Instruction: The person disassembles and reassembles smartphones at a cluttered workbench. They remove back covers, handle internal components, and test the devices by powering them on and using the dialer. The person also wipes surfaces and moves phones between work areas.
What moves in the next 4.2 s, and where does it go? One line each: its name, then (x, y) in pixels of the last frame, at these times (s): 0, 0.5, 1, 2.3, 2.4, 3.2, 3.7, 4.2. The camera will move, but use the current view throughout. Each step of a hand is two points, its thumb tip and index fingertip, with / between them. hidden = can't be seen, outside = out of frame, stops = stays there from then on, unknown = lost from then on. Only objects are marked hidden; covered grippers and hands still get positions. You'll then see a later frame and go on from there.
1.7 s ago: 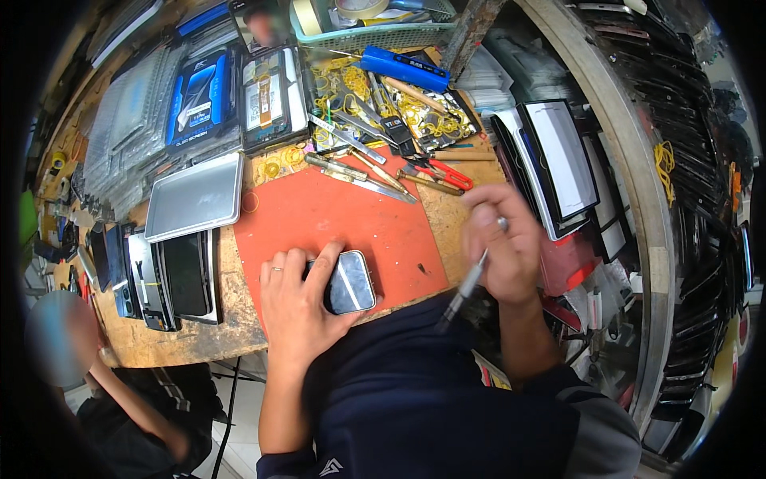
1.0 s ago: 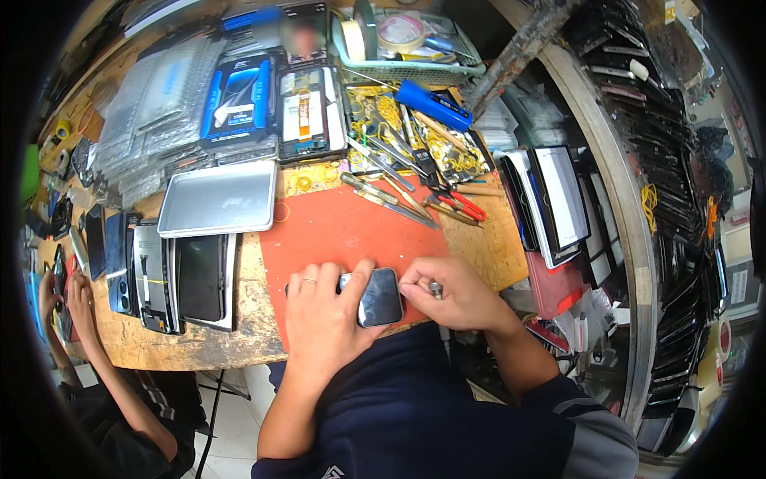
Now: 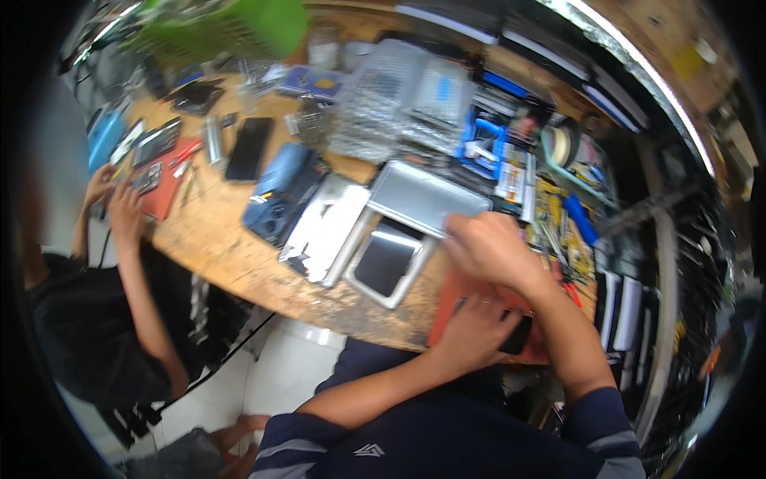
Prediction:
black smartphone: (505, 329) (505, 330) (490, 328) (479, 324) (479, 324) (479, 324) (479, 324) (462, 328)
shallow metal tray: (427, 199) (371, 205) stops
flat black pry tool: hidden hidden hidden (578, 267) (579, 269) (582, 273) (549, 310) (527, 323)
left hand: (506, 359)/(517, 311) (505, 359)/(514, 312) (494, 355)/(515, 308) (233, 237)/(200, 181) (198, 219)/(172, 174) (335, 313)/(314, 255) (441, 322)/(461, 275) (431, 361)/(441, 318)
right hand: (448, 242)/(458, 236) (426, 237)/(431, 216) (583, 262)/(581, 254) (571, 260)/(576, 256) (573, 261)/(577, 256) (582, 270)/(583, 264) (543, 316)/(548, 307) (523, 326)/(531, 317)

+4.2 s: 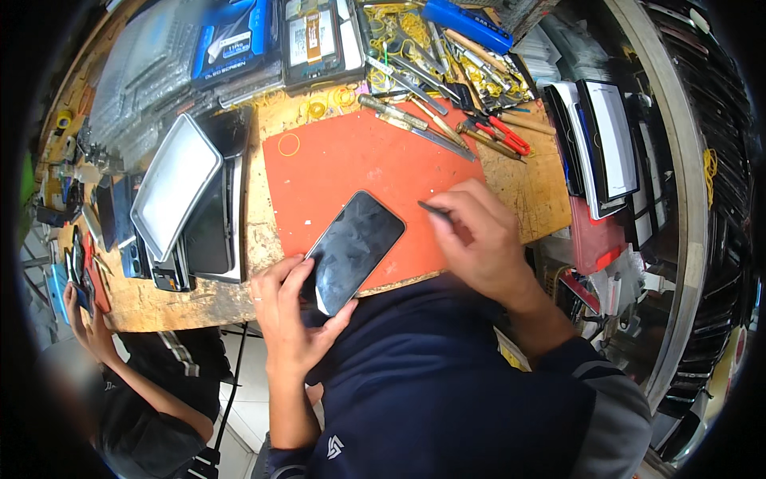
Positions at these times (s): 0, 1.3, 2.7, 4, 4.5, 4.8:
black smartphone: (353, 251) (295, 266) (359, 277) (365, 266) (368, 260) (375, 244)
flat black pry tool: (436, 212) (551, 163) (291, 190) (424, 210) (407, 201) (411, 204)
left hand: (345, 303)/(307, 259) (269, 327)/(252, 317) (375, 292)/(362, 279) (365, 305)/(316, 269) (367, 298)/(324, 259) (395, 272)/(371, 222)
right hand: (439, 215)/(439, 200) (544, 173)/(547, 156) (318, 194)/(324, 183) (419, 225)/(424, 212) (417, 229)/(415, 208) (417, 219)/(415, 202)

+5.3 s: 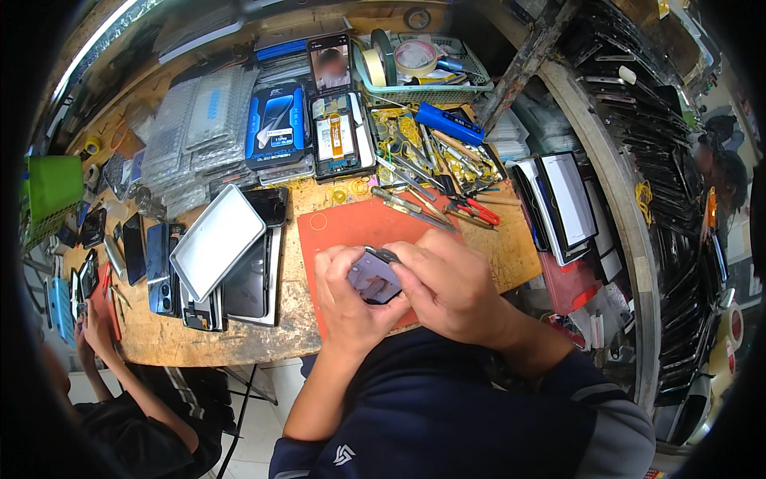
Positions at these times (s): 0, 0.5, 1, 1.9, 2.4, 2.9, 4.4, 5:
black smartphone: (373, 280) (370, 294) (363, 303) (340, 313) (350, 296) (346, 306) (315, 314) (315, 314)
flat black pry tool: (388, 255) (388, 280) (404, 298) (420, 260) (434, 159) stops
left hand: (409, 277)/(362, 243) (403, 297)/(354, 264) (387, 310)/(359, 286) (354, 309)/(339, 302) (357, 290)/(340, 280) (347, 318)/(339, 304) (292, 326)/(293, 316) (288, 319)/(282, 324)
right hand: (401, 273)/(393, 246) (406, 293)/(393, 275) (399, 307)/(398, 288) (410, 258)/(414, 248) (391, 296)/(369, 283) (367, 320)/(356, 306) (337, 318)/(344, 309) (338, 317)/(349, 309)

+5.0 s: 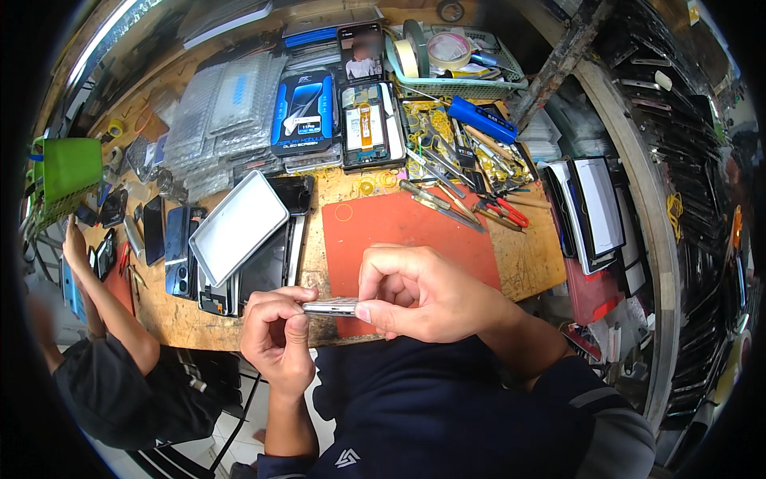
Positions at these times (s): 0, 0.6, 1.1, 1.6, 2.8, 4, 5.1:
black smartphone: (333, 308) (333, 302) (333, 305) (330, 306) (362, 267) (372, 280) (370, 269)
left hand: (305, 311)/(298, 315) (313, 310)/(308, 310) (305, 313)/(300, 312) (304, 312)/(298, 312) (385, 310)/(320, 269) (383, 295)/(329, 230) (375, 289)/(326, 225)
right hand: (356, 312)/(369, 305) (356, 306)/(370, 299) (358, 311)/(372, 304) (356, 312)/(371, 303) (389, 252)/(380, 249) (396, 318)/(381, 270) (415, 266)/(388, 253)

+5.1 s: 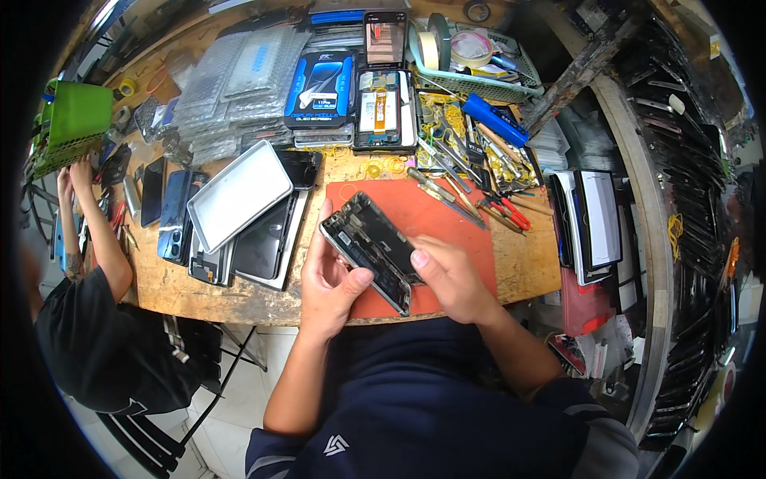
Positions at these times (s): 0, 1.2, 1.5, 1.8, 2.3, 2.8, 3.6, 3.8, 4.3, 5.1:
black smartphone: (369, 251) (345, 165) (340, 171) (341, 170) (341, 169) (339, 171) (349, 175) (344, 171) (332, 171) (335, 169)
left hand: (372, 271)/(329, 203) (287, 158)/(342, 128) (285, 167)/(334, 135) (286, 161)/(335, 133) (284, 161)/(334, 130) (282, 176)/(325, 133) (291, 177)/(344, 139) (280, 165)/(340, 132) (265, 165)/(318, 131) (268, 155)/(320, 124)
right hand: (414, 253)/(388, 237) (394, 198)/(377, 162) (394, 199)/(376, 164) (393, 201)/(376, 170) (389, 206)/(375, 172) (389, 206)/(376, 175) (388, 197)/(378, 179) (400, 182)/(380, 176) (391, 203)/(380, 194) (391, 205)/(378, 193)

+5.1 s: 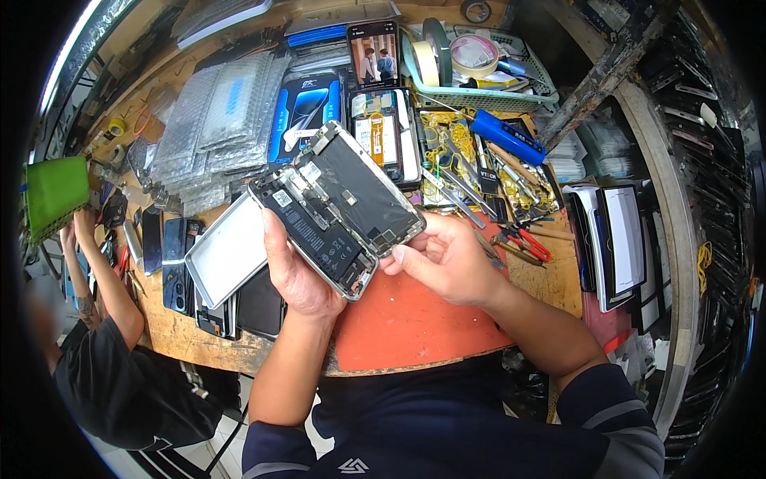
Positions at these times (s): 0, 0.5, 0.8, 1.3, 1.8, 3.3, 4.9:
black smartphone: (330, 220) (320, 233) (315, 233) (318, 225) (337, 216) (319, 225) (341, 247)
left hand: (253, 215)/(307, 171) (235, 218)/(305, 155) (231, 214)/(301, 152) (234, 216)/(308, 156) (254, 213)/(317, 171) (237, 218)/(304, 167) (264, 215)/(347, 173)
right hand: (397, 252)/(382, 240) (394, 263)/(380, 239) (390, 268)/(379, 242) (393, 262)/(385, 244) (394, 247)/(383, 233) (388, 262)/(383, 251) (380, 282)/(370, 269)

